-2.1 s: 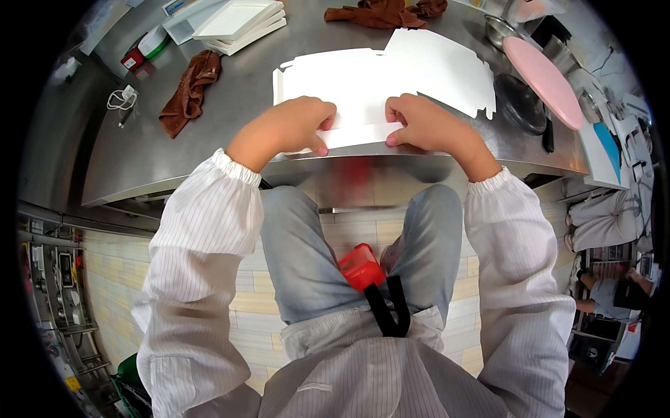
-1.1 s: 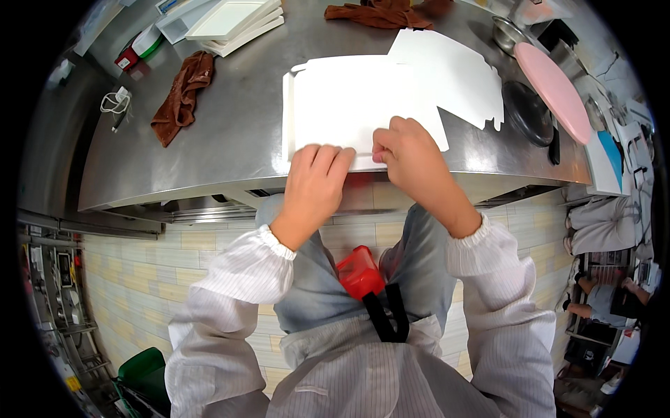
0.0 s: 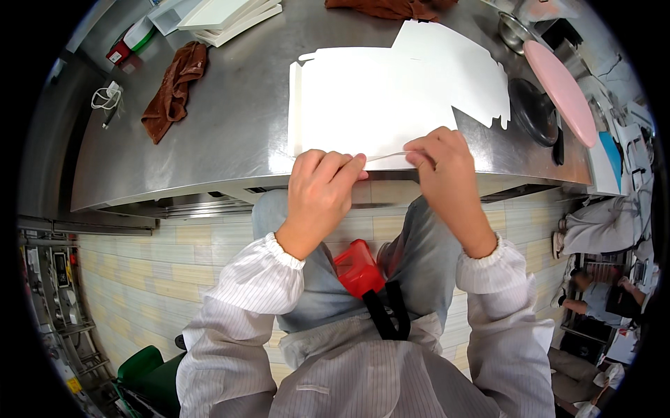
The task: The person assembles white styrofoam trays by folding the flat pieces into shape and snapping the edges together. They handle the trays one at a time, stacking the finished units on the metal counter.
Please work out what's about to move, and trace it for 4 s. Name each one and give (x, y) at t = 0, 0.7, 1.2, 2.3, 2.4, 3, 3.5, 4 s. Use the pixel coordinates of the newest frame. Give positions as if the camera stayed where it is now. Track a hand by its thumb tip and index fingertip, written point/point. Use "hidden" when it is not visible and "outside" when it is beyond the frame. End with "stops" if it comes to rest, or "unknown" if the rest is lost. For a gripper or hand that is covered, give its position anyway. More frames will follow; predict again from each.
left hand: (356, 170)/(361, 158) (350, 173)/(369, 157) (352, 176)/(363, 157) (350, 145)/(342, 138) (347, 147)/(338, 127) (354, 147)/(330, 121) (356, 176)/(358, 151) (391, 165)/(375, 160)
right hand: (413, 154)/(410, 148) (415, 177)/(410, 157) (384, 183)/(381, 159) (404, 146)/(425, 142) (404, 143)/(430, 135) (414, 140)/(431, 126) (439, 172)/(444, 152) (443, 161)/(453, 148)

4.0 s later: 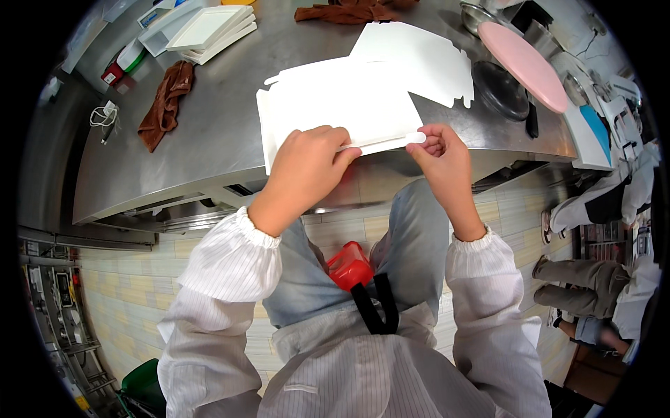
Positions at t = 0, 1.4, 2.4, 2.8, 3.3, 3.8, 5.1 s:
white foldable tray blank: (336, 108) (355, 105) (340, 115) (334, 101) (333, 94) (330, 95) (330, 103)
left hand: (356, 150)/(342, 148) (308, 179)/(325, 154) (245, 129)/(270, 110) (330, 174)/(333, 160) (320, 142)/(308, 126) (318, 159)/(309, 129) (321, 160)/(325, 150)
right hand: (409, 145)/(418, 131) (415, 140)/(426, 130) (385, 200)/(389, 154) (361, 166)/(365, 157) (355, 135)/(375, 125) (339, 154)/(356, 129) (347, 163)/(345, 149)

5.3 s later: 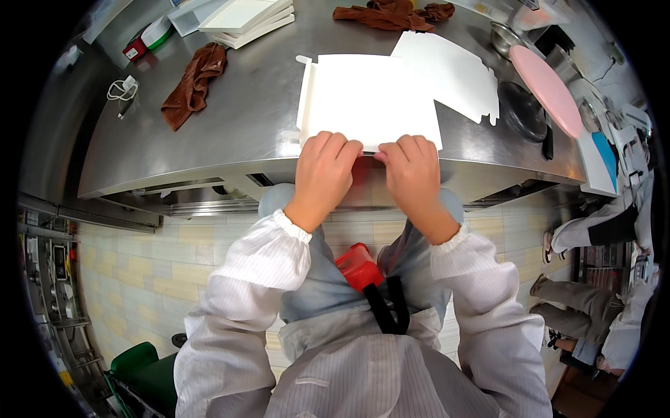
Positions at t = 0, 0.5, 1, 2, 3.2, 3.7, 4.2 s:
white foldable tray blank: (370, 101) (361, 96) (357, 101) (371, 101) (357, 98) (350, 84) (352, 84)
left hand: (350, 154)/(358, 150) (343, 137)/(331, 125) (306, 144)/(301, 114) (297, 110)/(328, 102) (338, 163)/(349, 156) (346, 129)/(341, 123) (345, 133)/(341, 110)
right hand: (378, 155)/(383, 150) (379, 137)/(404, 129) (428, 148)/(440, 127) (401, 163)/(402, 143) (377, 161)/(378, 154) (376, 134)/(395, 123) (379, 127)/(392, 109)

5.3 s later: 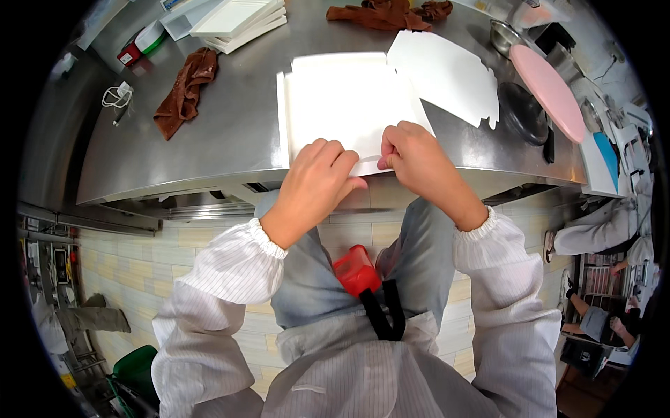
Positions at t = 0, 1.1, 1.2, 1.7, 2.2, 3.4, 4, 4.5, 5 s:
white foldable tray blank: (352, 110) (355, 106) (357, 107) (357, 106) (356, 105) (355, 101) (367, 105) (375, 110) (373, 110)
left hand: (358, 176)/(352, 162) (348, 170)/(356, 156) (345, 172)/(356, 156) (349, 181)/(354, 159) (354, 181)/(354, 158) (365, 181)/(364, 148) (393, 181)/(402, 147) (358, 175)/(366, 149) (375, 181)/(383, 167)
right hand: (384, 158)/(392, 154) (392, 159)/(383, 148) (395, 165)/(383, 150) (382, 180)/(380, 154) (386, 175)/(393, 153) (416, 151)/(423, 127) (407, 174)/(413, 143) (441, 204)/(442, 173) (429, 174)/(421, 156)

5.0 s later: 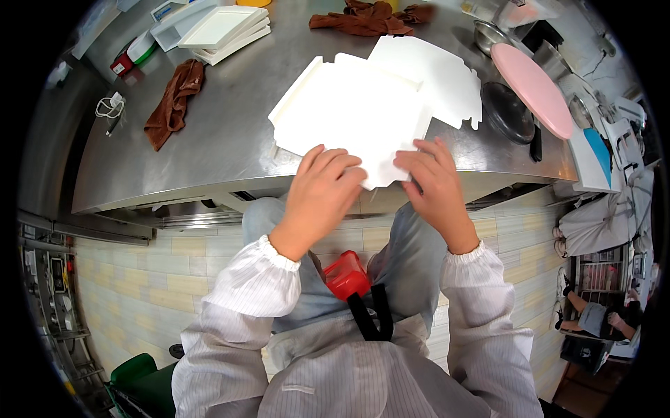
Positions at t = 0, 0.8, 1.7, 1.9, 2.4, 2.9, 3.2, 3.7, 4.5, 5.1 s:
white foldable tray blank: (351, 117) (352, 119) (354, 107) (353, 103) (353, 105) (343, 105) (347, 97) (346, 91) (356, 92) (362, 93)
left hand: (354, 188)/(362, 173) (326, 181)/(323, 174) (291, 151)/(297, 137) (284, 148)/(290, 133) (286, 152)/(293, 139) (310, 154)/(306, 149) (319, 136)/(306, 137) (351, 125)/(344, 126) (357, 148)/(372, 141) (360, 149)/(371, 147)
right hand: (410, 178)/(400, 161) (388, 177)/(382, 166) (419, 158)/(416, 144) (429, 155)/(432, 132) (424, 146)/(418, 142) (403, 159)/(400, 144) (402, 151)/(408, 149) (403, 142)/(411, 116) (393, 141)/(395, 124) (399, 148)/(395, 131)

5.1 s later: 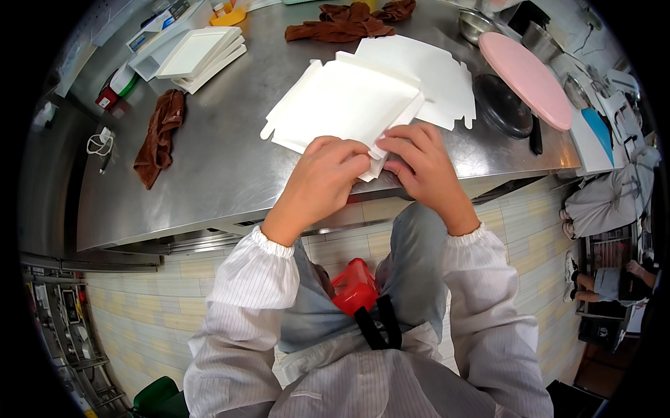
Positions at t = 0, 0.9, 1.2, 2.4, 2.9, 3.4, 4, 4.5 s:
left hand: (350, 170)/(361, 167) (374, 158)/(368, 151) (335, 149)/(333, 141) (286, 136)/(281, 136) (282, 140)/(288, 118) (281, 116)/(289, 105) (280, 173)/(288, 151) (284, 157)/(290, 151)
right hand: (391, 163)/(384, 147) (382, 169)/(383, 150) (387, 158)/(395, 138) (400, 167)/(404, 150) stops

